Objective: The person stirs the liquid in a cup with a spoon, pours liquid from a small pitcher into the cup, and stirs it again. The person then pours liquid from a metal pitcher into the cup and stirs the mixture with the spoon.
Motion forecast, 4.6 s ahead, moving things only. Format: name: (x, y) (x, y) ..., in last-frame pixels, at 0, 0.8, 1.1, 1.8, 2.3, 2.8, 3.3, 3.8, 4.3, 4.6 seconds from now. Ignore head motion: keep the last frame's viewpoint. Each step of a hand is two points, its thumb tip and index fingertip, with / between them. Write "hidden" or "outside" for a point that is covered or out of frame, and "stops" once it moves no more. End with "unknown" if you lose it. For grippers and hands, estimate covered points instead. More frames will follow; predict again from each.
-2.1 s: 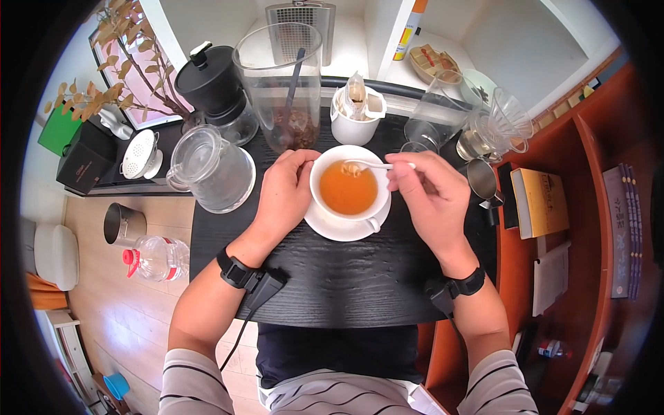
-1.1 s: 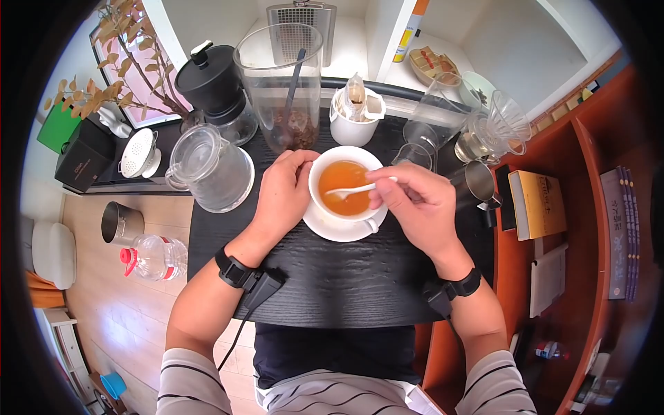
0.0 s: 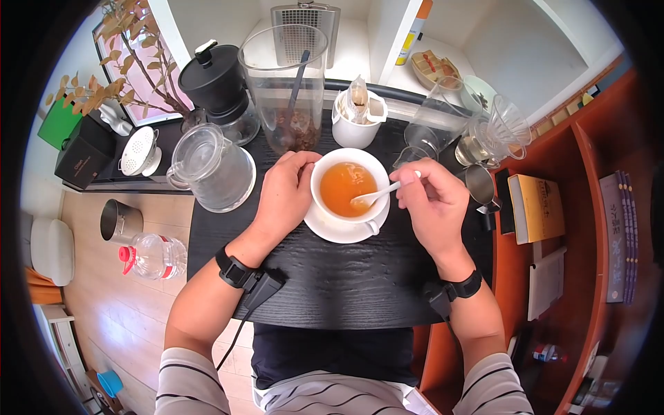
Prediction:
white ceramic spoon: (381, 193) (369, 182) (375, 165) (362, 173) (370, 195) (389, 181) (372, 170) (361, 191) (368, 186) (372, 189)
right hand: (397, 173)/(392, 170) (395, 174)/(388, 169) (399, 168)/(393, 156) (388, 178)/(379, 167) (386, 181)/(382, 177) (407, 167)/(404, 164) (401, 171)/(393, 162) (382, 186)/(375, 181) (389, 171)/(382, 168) (391, 179)/(386, 174)

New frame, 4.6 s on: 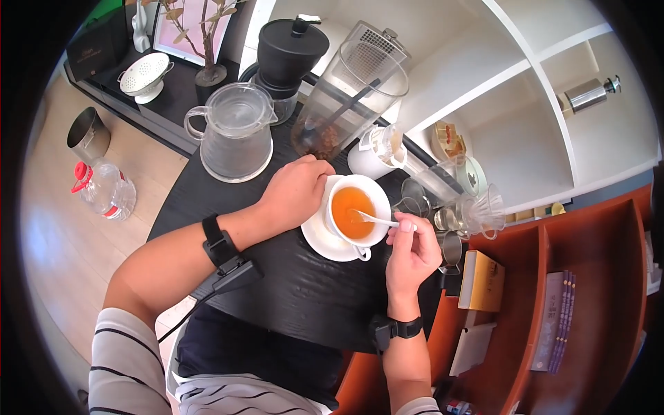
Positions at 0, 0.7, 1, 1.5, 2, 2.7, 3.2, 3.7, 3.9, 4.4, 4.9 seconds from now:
white ceramic spoon: (380, 221) (384, 225) (384, 225) (383, 201) (386, 205) (394, 218) (403, 218) (413, 211) (391, 214) (399, 222) (410, 215)
right hand: (399, 219)/(396, 213) (394, 222)/(396, 217) (394, 222)/(397, 219) (396, 186)/(395, 184) (399, 198)/(397, 195) (408, 204)/(402, 201) (418, 202)/(413, 198) (428, 203)/(427, 193) (407, 207)/(398, 207) (416, 209)/(408, 208) (427, 200)/(424, 196)

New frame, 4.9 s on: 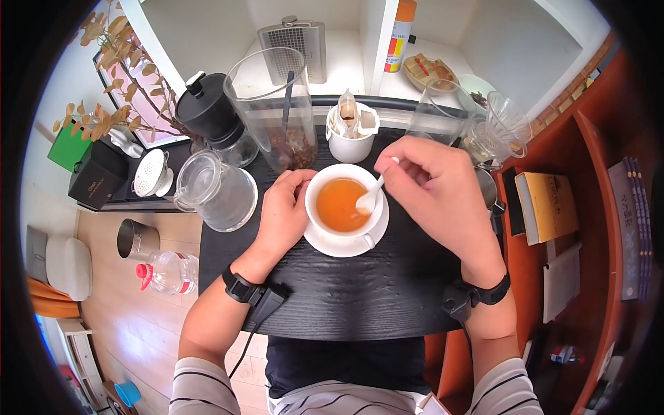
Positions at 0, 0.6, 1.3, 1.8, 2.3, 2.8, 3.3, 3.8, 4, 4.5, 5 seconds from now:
white ceramic spoon: (376, 188) (367, 200) (340, 195) (350, 202) (364, 203) (368, 198) (372, 195) (372, 187) (343, 204) (353, 205) (364, 202)
right hand: (386, 161)/(384, 157) (373, 180)/(373, 176) (353, 187)/(350, 182) (361, 187)/(360, 178) (375, 175)/(374, 173) (378, 174)/(377, 169) (382, 169)/(382, 163) (379, 171)/(380, 166) (355, 192)/(352, 185) (361, 189)/(362, 184) (369, 184)/(368, 179)

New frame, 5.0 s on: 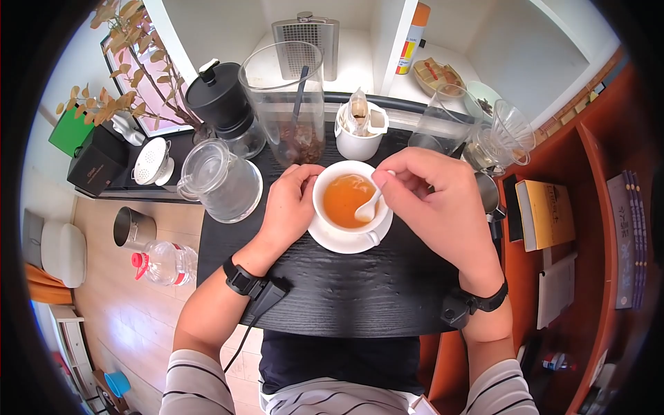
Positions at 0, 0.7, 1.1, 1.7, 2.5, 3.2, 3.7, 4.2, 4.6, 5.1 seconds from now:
white ceramic spoon: (375, 198) (358, 203) (382, 189) (378, 184) (375, 205) (356, 208) (376, 202) (387, 179) (353, 179) (372, 176)
right hand: (381, 180)/(380, 176) (377, 192)/(373, 183) (402, 180)/(400, 171) (399, 183)/(396, 174) (392, 193)/(391, 184) (376, 202)/(377, 197) (391, 187)/(389, 180) (402, 174)/(407, 166) (378, 179)/(378, 169) (384, 174)/(385, 167)

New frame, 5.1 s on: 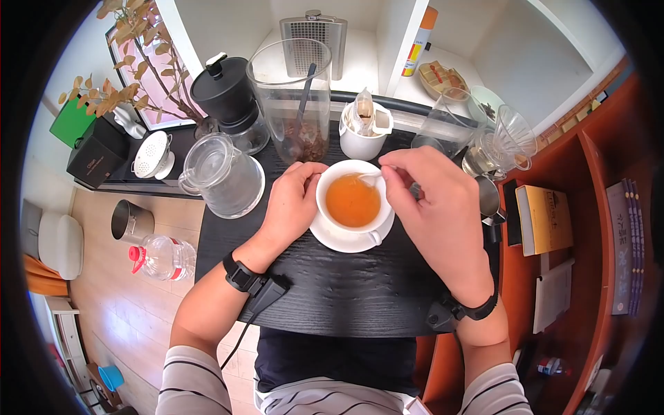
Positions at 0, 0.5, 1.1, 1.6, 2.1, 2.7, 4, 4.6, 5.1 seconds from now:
white ceramic spoon: (378, 175) (377, 207) (360, 207) (348, 191) (378, 174) (381, 175) (382, 182) (383, 190) (372, 206)
right hand: (389, 174)/(392, 167) (395, 197)/(396, 187) (378, 202)/(378, 194) (374, 190)/(372, 179) (396, 168)/(398, 162) (400, 167)/(398, 158) (392, 173)/(394, 167) (401, 177)/(404, 171) (389, 196)/(387, 188)

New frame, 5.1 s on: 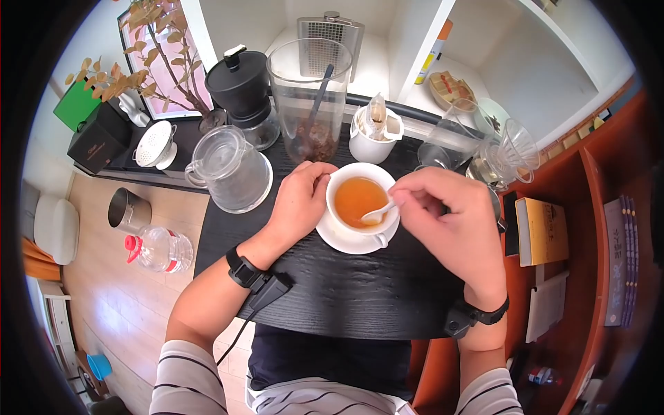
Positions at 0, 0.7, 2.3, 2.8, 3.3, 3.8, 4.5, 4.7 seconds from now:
white ceramic spoon: (385, 209) (394, 194) (383, 212) (370, 216) (358, 204) (383, 177) (397, 177) (361, 190)
right hand: (402, 199)/(400, 191) (416, 181)/(411, 174) (399, 208)/(400, 197) (387, 212)/(387, 204) (378, 209)/(377, 199) (404, 176)/(407, 167) (417, 173)/(419, 165) (388, 189)/(389, 180)

